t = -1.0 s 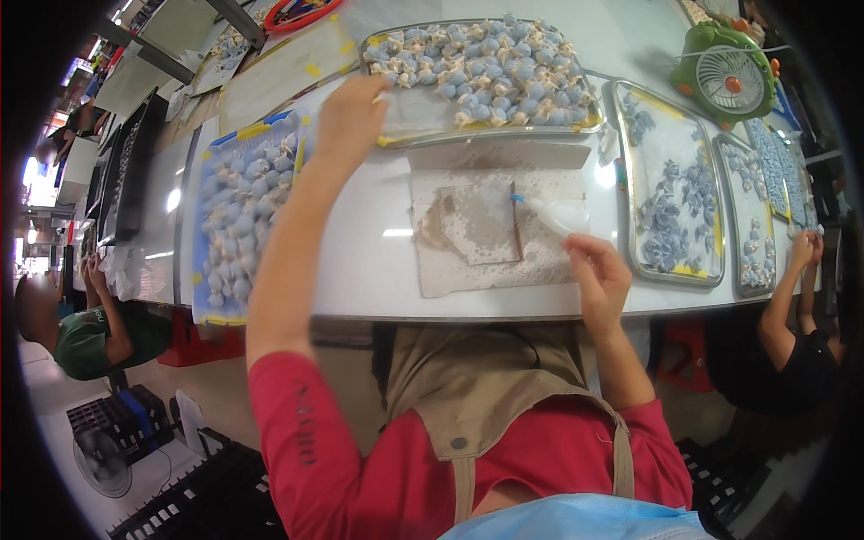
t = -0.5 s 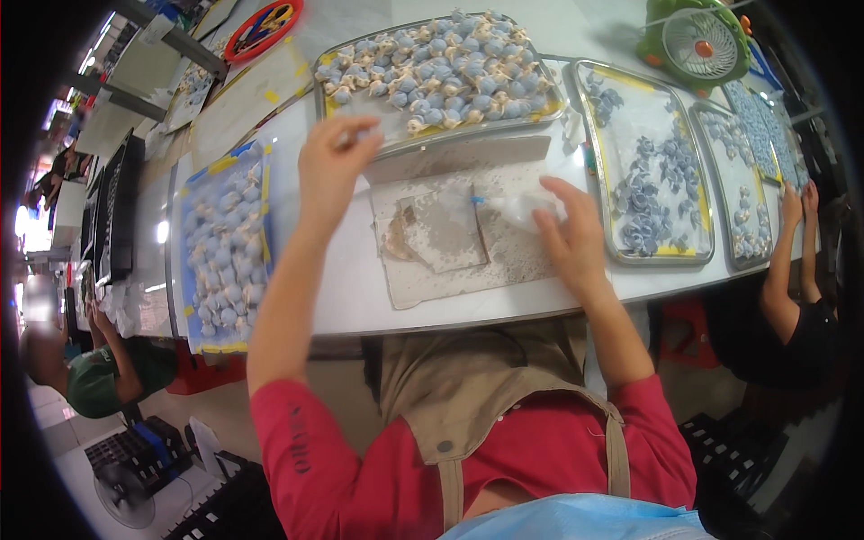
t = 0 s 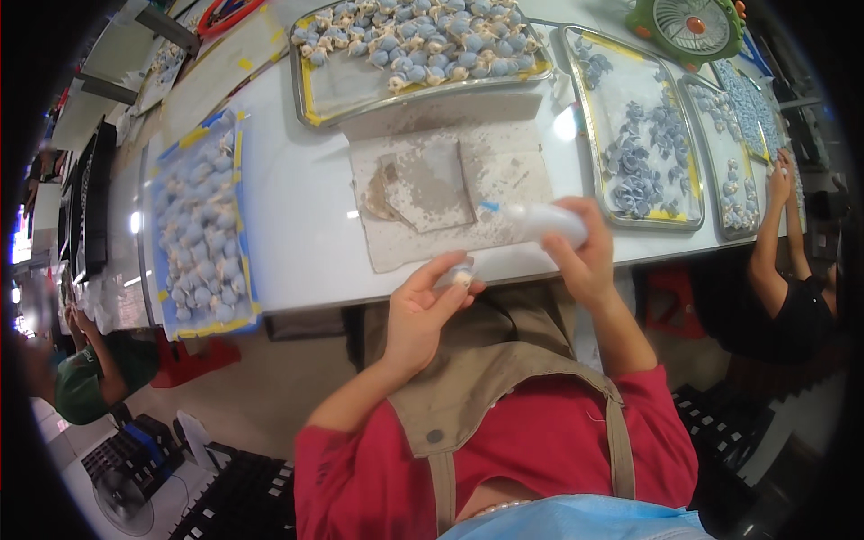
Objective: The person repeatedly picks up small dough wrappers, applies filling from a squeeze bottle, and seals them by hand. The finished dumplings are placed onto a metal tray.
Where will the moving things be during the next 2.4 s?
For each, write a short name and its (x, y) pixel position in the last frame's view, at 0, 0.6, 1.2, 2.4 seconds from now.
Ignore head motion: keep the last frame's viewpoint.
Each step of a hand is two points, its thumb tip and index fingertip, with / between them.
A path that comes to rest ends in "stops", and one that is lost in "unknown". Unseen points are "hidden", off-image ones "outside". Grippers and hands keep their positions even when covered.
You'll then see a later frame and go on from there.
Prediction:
translucent squeeze bottle with blue tip: (544, 223) (551, 304) (554, 296) (502, 186)
left hand: (466, 291)/(460, 256) (473, 307)/(463, 269) (471, 305)/(463, 271) (454, 298)/(457, 264)
right hand: (541, 237)/(551, 213) (529, 309)/(557, 283) (532, 305)/(559, 282) (561, 172)/(563, 162)

